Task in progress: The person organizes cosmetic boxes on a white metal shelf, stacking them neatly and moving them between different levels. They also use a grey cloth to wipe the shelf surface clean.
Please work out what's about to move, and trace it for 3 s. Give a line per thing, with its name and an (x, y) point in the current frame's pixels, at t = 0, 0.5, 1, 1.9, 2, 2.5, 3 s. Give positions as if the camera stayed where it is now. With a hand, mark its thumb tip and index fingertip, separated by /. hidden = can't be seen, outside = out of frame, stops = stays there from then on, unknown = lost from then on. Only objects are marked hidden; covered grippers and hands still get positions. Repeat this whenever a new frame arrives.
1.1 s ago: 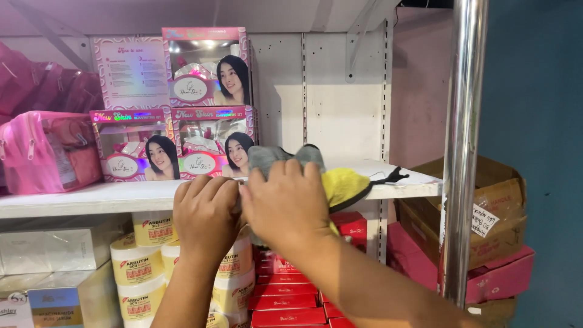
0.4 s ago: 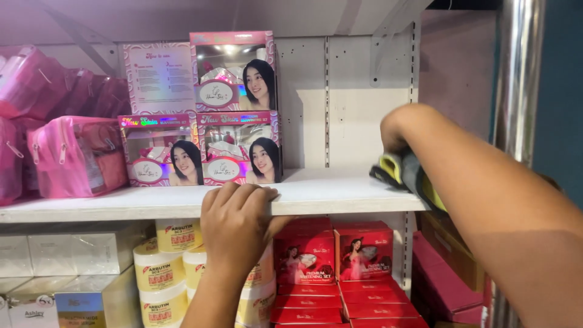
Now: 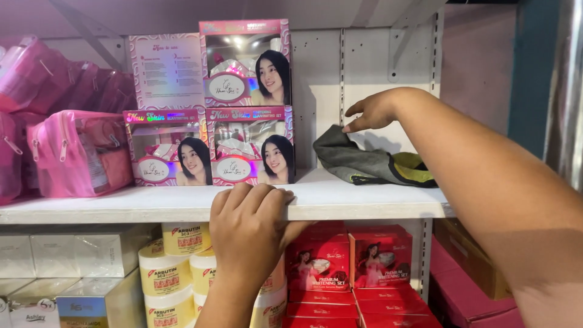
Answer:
grey and yellow cloth: (369, 161) (360, 169) (492, 217) (452, 215) (430, 215) (423, 209) (320, 156)
left hand: (311, 217)/(285, 201) (316, 217)/(290, 200) (316, 215)/(289, 196) (316, 225)/(276, 194) (315, 208)/(272, 191) (253, 110)/(191, 73) (246, 97)/(181, 68)
right hand: (344, 134)/(346, 115) (323, 183)/(328, 163) (421, 187)/(418, 172) (393, 233)/(410, 173) (375, 232)/(376, 176) (370, 173)/(381, 163) (294, 107)/(306, 79)

